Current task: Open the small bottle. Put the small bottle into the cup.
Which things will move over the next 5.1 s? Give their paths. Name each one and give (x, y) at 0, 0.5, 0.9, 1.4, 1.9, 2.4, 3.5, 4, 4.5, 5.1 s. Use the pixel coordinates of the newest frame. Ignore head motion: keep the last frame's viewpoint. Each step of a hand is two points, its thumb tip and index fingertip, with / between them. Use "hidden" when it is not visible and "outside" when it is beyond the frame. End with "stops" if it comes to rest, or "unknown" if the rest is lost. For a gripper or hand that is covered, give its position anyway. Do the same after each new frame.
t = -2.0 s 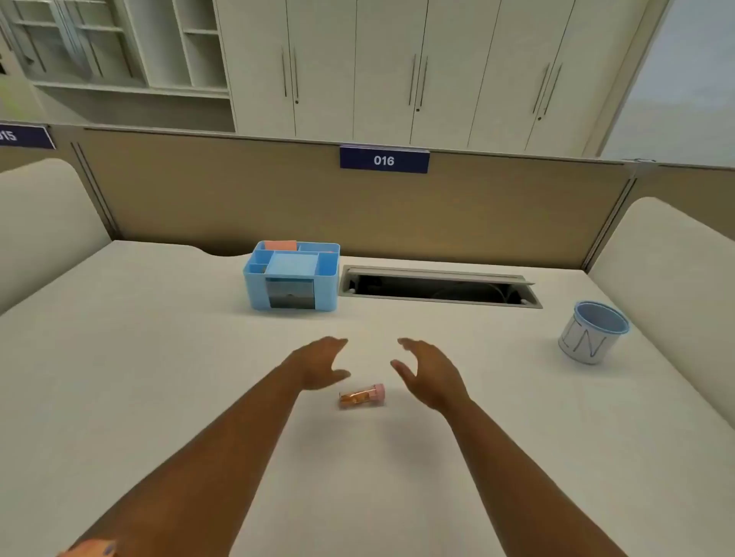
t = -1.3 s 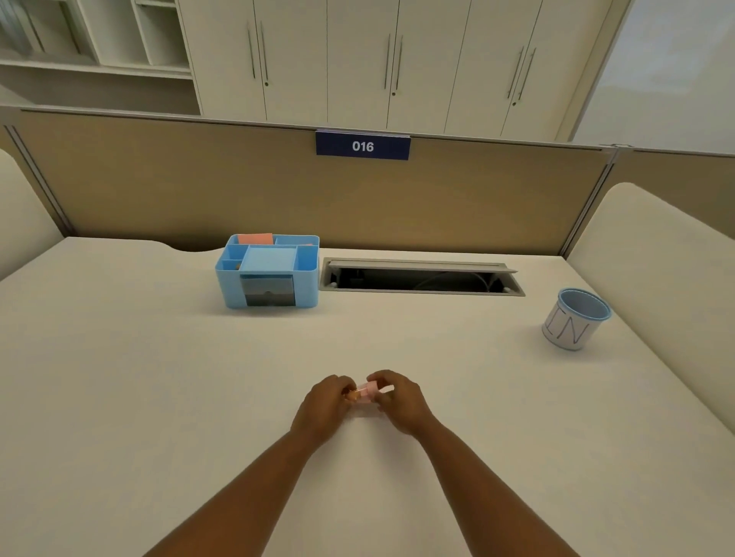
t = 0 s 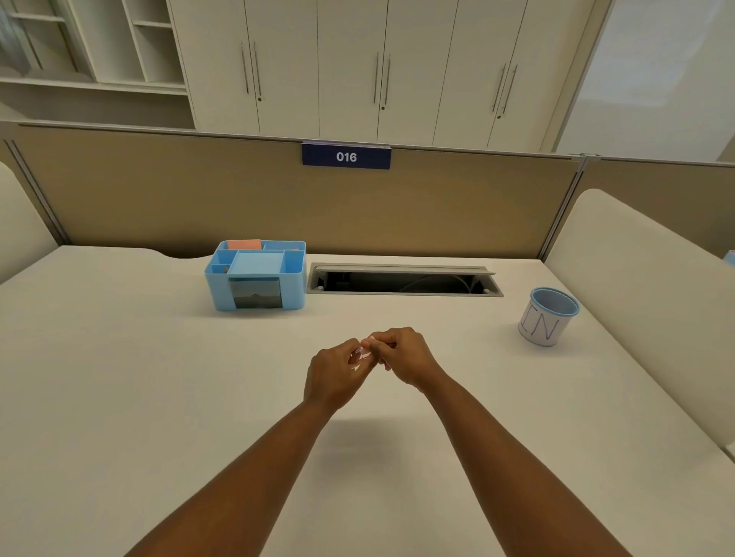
small clear bottle: (359, 358) (355, 350) (351, 344) (347, 336) (339, 333) (328, 344) (488, 331) (569, 302) (578, 301) (566, 299)
pink bottle cap: (369, 348) (376, 340) (381, 333) (388, 326) (378, 367) (373, 396) hidden (379, 399) stops
left hand: (374, 347)/(363, 346) (379, 351)/(382, 357) (371, 340)/(374, 337) (356, 336)/(354, 330) (346, 331)/(335, 319) (338, 340)/(330, 328) (457, 333)/(440, 313) (451, 353)/(428, 327) stops
right hand: (365, 336)/(362, 345) (371, 325)/(384, 359) (363, 319)/(374, 349) (386, 318)/(384, 328) (369, 372)/(375, 366) (367, 400)/(373, 395) (475, 349)/(486, 337) (566, 308)/(572, 306) (573, 301)/(578, 301) (559, 304)/(571, 292)

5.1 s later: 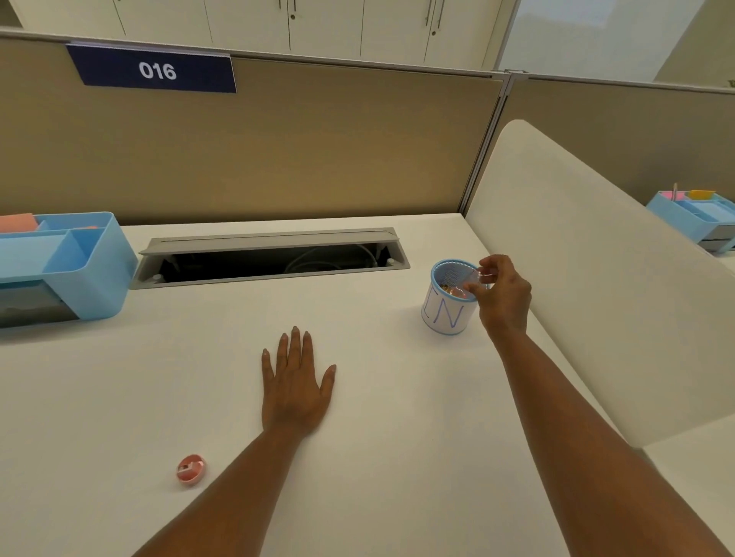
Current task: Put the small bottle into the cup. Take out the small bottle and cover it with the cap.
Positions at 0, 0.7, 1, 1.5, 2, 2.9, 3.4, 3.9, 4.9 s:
small clear bottle: (471, 281) (480, 282) (484, 276) (482, 276) (476, 273) (486, 266) (398, 266) (168, 321) (100, 402)
pink bottle cap: (191, 469) (191, 469) (191, 469) (191, 469) (191, 469) (191, 469) (191, 469) (191, 469) (179, 452)
left hand: (328, 362)/(303, 327) (329, 363)/(305, 330) (352, 341)/(351, 303) (430, 325)/(456, 278) (428, 332)/(453, 282) (428, 341)/(453, 285) (404, 292)/(395, 270) (172, 327)/(175, 305) (113, 407)/(111, 388)
right hand: (465, 285)/(479, 268) (469, 280)/(482, 263) (483, 269)/(496, 260) (472, 272)/(496, 238) (463, 275)/(486, 254) (493, 263)/(513, 252) (419, 282)/(418, 283) (209, 419)/(229, 386) (169, 459)/(172, 448)

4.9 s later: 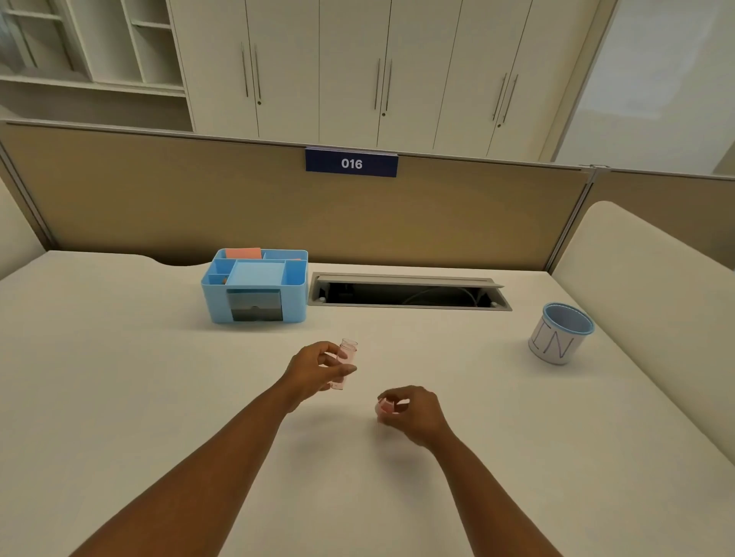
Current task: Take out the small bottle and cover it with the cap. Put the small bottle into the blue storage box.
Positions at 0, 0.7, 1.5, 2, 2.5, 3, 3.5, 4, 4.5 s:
small clear bottle: (342, 364) (350, 375) (348, 380) (344, 390) (342, 388) (330, 336) (283, 278) (255, 273) (249, 278)
pink bottle cap: (385, 408) (376, 372) (367, 376) (368, 382) (368, 383) (352, 335) (303, 279) (273, 271) (267, 277)
left hand: (353, 368)/(346, 357) (353, 384)/(352, 372) (351, 384)/(355, 382) (352, 384)/(358, 394) (357, 385)/(358, 392) (263, 330)/(246, 303) (228, 315)/(222, 272) (230, 324)/(222, 274) (230, 326)/(222, 275)
right hand: (381, 410)/(378, 405) (373, 384)/(366, 360) (363, 389)/(364, 368) (362, 394)/(362, 372) (361, 396)/(362, 375) (344, 341)/(348, 323) (296, 282)/(304, 270) (268, 271)/(275, 263) (271, 269)/(279, 260)

